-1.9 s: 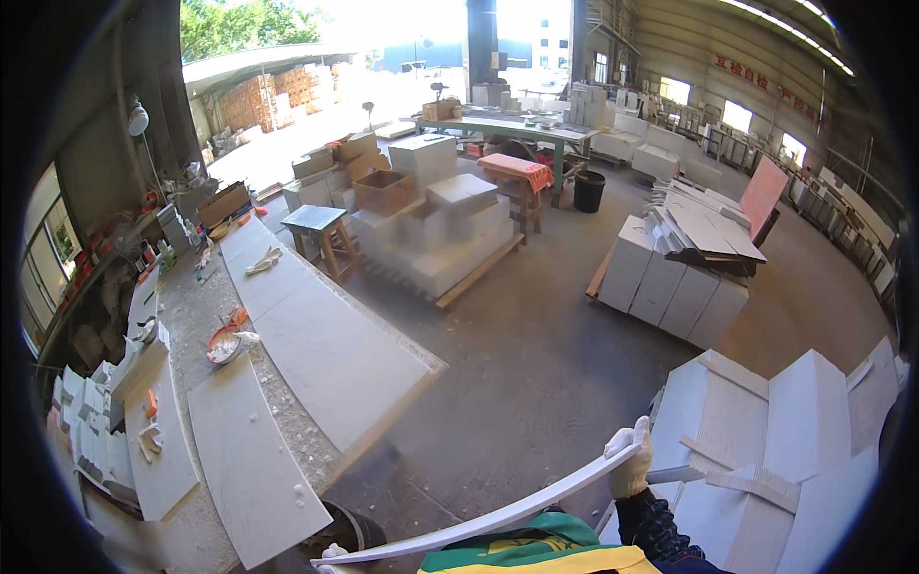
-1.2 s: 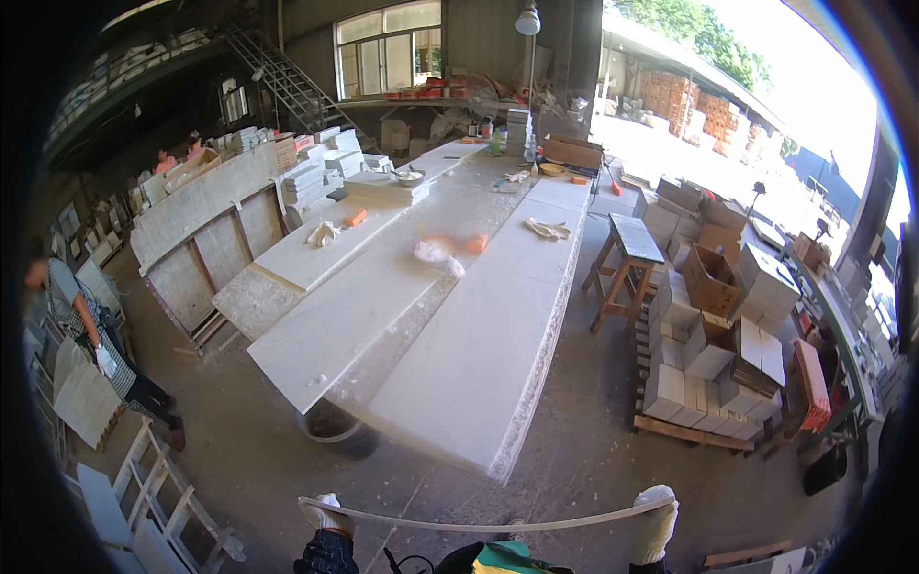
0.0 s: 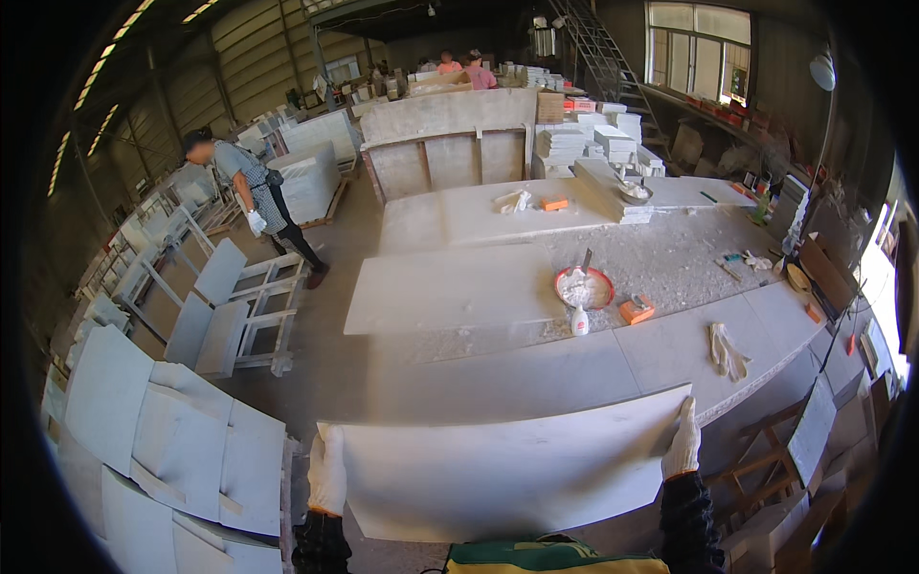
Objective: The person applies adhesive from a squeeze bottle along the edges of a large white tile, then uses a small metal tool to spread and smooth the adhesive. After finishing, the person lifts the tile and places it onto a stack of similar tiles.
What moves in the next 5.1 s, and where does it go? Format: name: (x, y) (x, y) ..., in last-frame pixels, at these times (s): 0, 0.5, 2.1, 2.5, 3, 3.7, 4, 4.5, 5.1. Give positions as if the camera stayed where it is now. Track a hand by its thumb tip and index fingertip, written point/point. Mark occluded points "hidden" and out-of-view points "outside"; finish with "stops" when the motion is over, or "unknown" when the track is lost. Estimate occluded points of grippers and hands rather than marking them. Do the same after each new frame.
large white marble tile: (505, 474) (528, 445) (540, 446) stops
loose white work glove: (727, 353) (727, 353) (724, 345) (732, 343) (577, 475) (599, 373) (641, 365) (596, 450) (618, 457)
left hand: (329, 426)/(332, 429) (372, 401)/(367, 410) (383, 511)/(358, 501) (392, 514)/(363, 505) (395, 504)/(371, 487) (402, 488)/(386, 467) (400, 491)/(385, 468) (406, 489)/(392, 468) (406, 486)/(394, 467)
right hand: (692, 400)/(673, 400) (681, 368)/(669, 372) (715, 356)/(724, 344) (733, 349)/(732, 349) (584, 501)/(589, 482) (589, 392)/(597, 366) (633, 379)/(644, 358) (588, 481)/(597, 446) (606, 485)/(624, 454)

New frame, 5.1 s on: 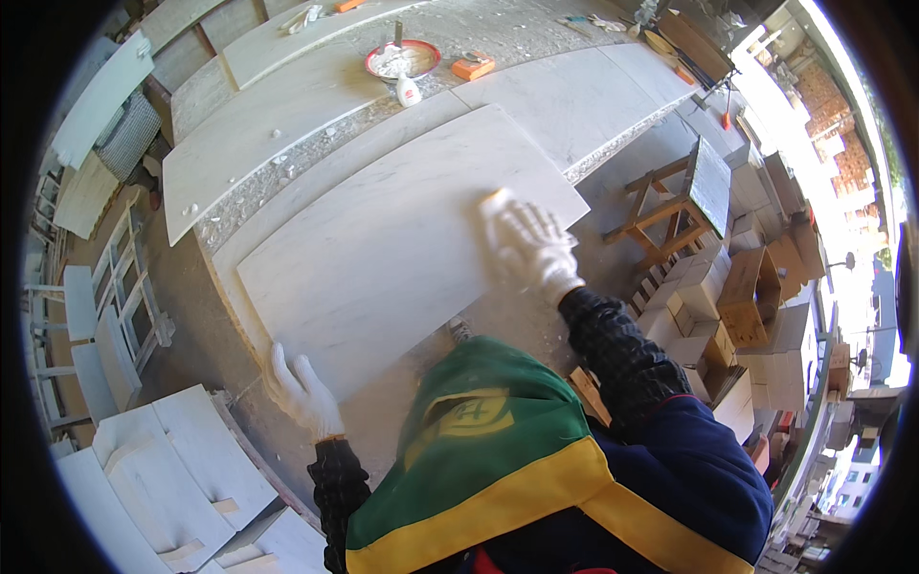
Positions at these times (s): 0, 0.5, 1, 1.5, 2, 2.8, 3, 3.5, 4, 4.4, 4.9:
large white marble tile: (409, 244) (409, 244) (409, 244) (409, 244) (409, 244) (409, 244) (409, 244) (409, 244) (409, 244) (418, 243) (429, 225)
loose white work glove: (501, 220) (405, 157) (244, 277) (339, 370) (619, 235) (537, 104) (550, 106) stops
left hand: (299, 360)/(277, 347) (316, 421)/(291, 411) (363, 472)/(336, 471) (329, 436)/(311, 428) (329, 431)/(315, 420) (384, 459)/(371, 458) (374, 466)/(361, 468) (269, 448)/(258, 440) (239, 339)/(234, 324) (233, 328)/(233, 310) (235, 294)/(236, 283)
right hand: (502, 255)/(506, 216) (400, 175)/(407, 143) (261, 305)/(235, 275) (374, 381)/(352, 373) (625, 234)/(624, 221) (539, 123)/(534, 94) (534, 207)/(524, 185) (591, 264)/(582, 263) (514, 284)/(502, 295) (511, 269)/(498, 277) (532, 268)/(529, 285)

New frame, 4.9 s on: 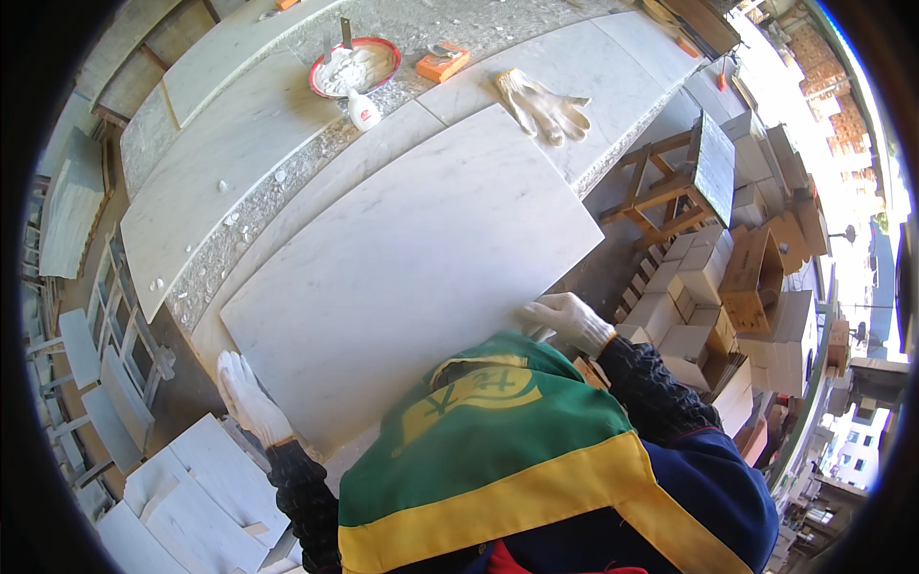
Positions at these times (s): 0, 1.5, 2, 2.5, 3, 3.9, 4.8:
small curved metal tool: (441, 52) (441, 52) (441, 52) (441, 52) (454, 86) (479, 160) (428, 154)
left hand: (222, 372)/(221, 354) (247, 276)/(234, 270) (248, 275)/(235, 268) (250, 278)/(236, 271) (246, 284)/(235, 278) (246, 277)/(234, 270) (249, 275)/(236, 269)
right hand: (527, 309)/(524, 321) (422, 175)/(441, 158) (421, 170)/(437, 153) (459, 70)/(466, 67) (450, 55)/(456, 49) (493, 164)/(498, 162) (446, 154)/(455, 151)

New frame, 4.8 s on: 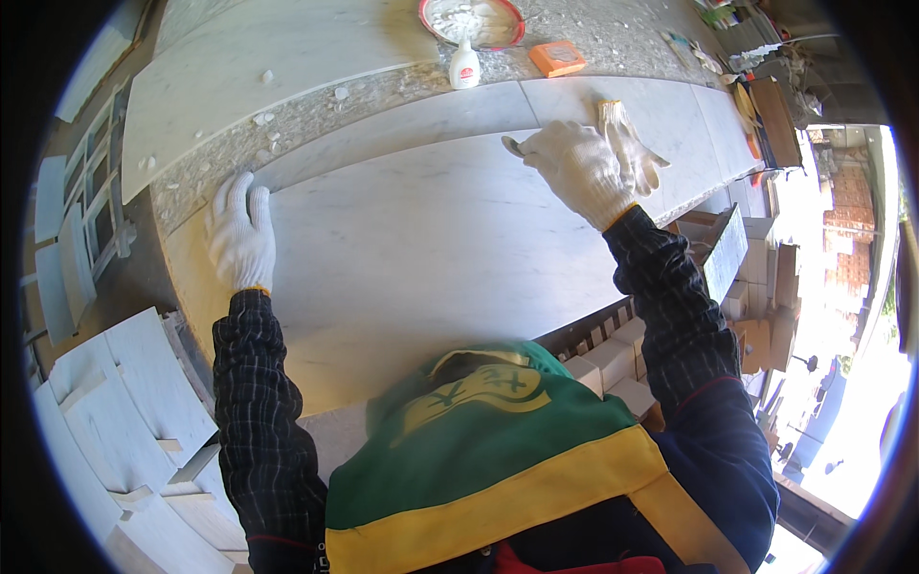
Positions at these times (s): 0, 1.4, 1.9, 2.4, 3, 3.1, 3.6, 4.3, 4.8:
small curved metal tool: (514, 146) (499, 121) (497, 158) (462, 182) (381, 381) (382, 383) (374, 378) (338, 325) (623, 103)
left hand: (258, 189)/(244, 176) (262, 186)/(247, 174) (263, 186)/(248, 174) (259, 183)/(250, 169) (231, 182)/(224, 167) (213, 190)/(206, 176) (208, 212)/(205, 191) (211, 217)/(211, 200) (209, 221)/(211, 205)
right hand: (529, 154)/(536, 154) (518, 130)/(515, 124) (508, 167)/(513, 164) (479, 201)/(476, 195) (396, 388)/(397, 387) (398, 391)/(396, 388) (396, 388)/(389, 388) (363, 324)/(338, 324) (628, 116)/(630, 106)

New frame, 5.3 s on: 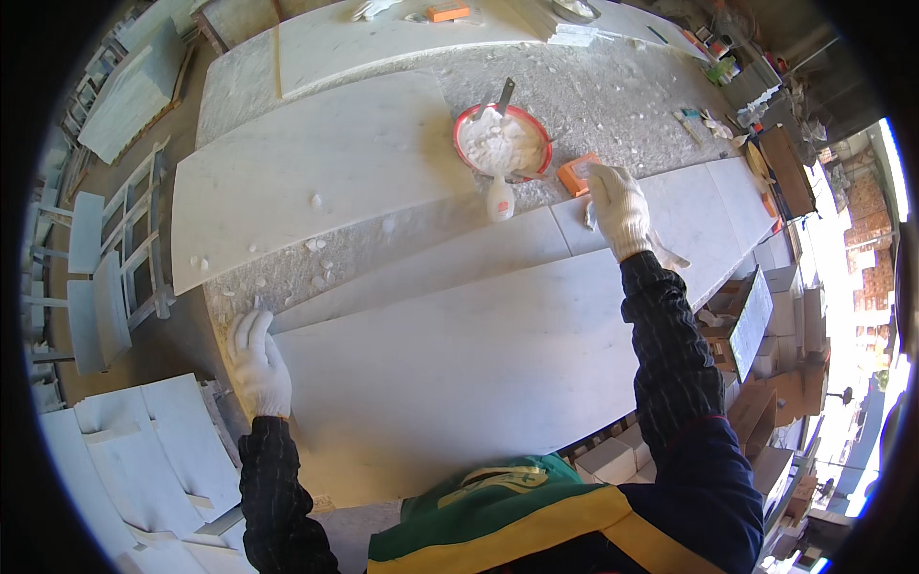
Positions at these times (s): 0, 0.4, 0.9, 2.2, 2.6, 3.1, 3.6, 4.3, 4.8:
small white squeeze bottle: (500, 198) (500, 198) (493, 200) (252, 374) (257, 372) (258, 373) (261, 374) (265, 368) (268, 368)
flat metal scraper blade: (584, 169) (523, 174) (523, 170) (351, 347) (349, 332) (379, 312) (502, 192) (335, 324) (336, 329)
left hand: (265, 331)/(266, 311) (499, 218)/(463, 195) (503, 211)/(477, 202) (273, 373)/(269, 360) (278, 374)/(275, 362) (280, 373)/(277, 364) (283, 374)/(278, 366) (286, 375)/(272, 359) (288, 376)/(274, 360)
right hand: (590, 181)/(589, 171) (525, 174)/(530, 176) (542, 170)/(530, 169) (370, 359)/(370, 348) (365, 340)/(367, 331) (403, 325)/(400, 311) (515, 204)/(509, 204) (361, 347)/(359, 329) (361, 350)/(359, 335)

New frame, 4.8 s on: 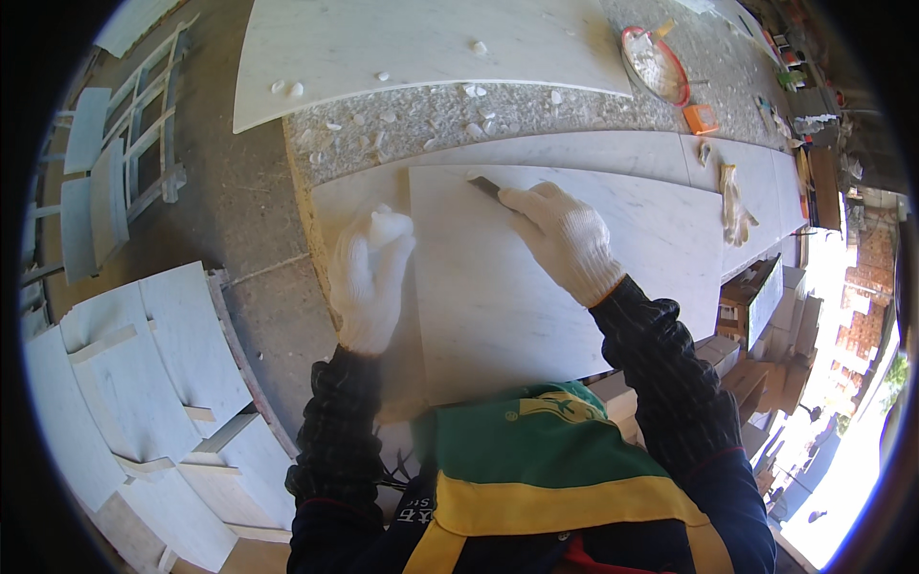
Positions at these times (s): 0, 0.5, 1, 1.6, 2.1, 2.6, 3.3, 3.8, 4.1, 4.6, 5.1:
small white squeeze bottle: (388, 225) (387, 225) (397, 212) (430, 189) (435, 186) (440, 184) (441, 183) (417, 124) (438, 84) stops
flat metal scraper blade: (487, 188) (482, 183) (476, 179) (507, 291) (507, 285) (507, 285) (503, 284) (504, 283) (505, 285) (505, 284) (524, 266)
left hand: (399, 241)/(384, 218) (397, 241)/(380, 216) (401, 236)/(382, 211) (411, 206)/(409, 177) (421, 201)/(422, 180) (422, 199)/(436, 179) (420, 197)/(436, 177) (422, 143)/(412, 113) (439, 102)/(423, 85) (427, 117)/(412, 84) (481, 183)/(463, 120)
right hand: (515, 217)/(510, 201) (511, 216)/(506, 196) (507, 212)/(500, 192) (529, 317)/(527, 292) (528, 317)/(530, 293) (527, 319)/(530, 292) (526, 320)/(527, 294) (525, 317)/(528, 291) (527, 319)/(529, 293) (527, 318)/(530, 292) (542, 304)/(546, 280)

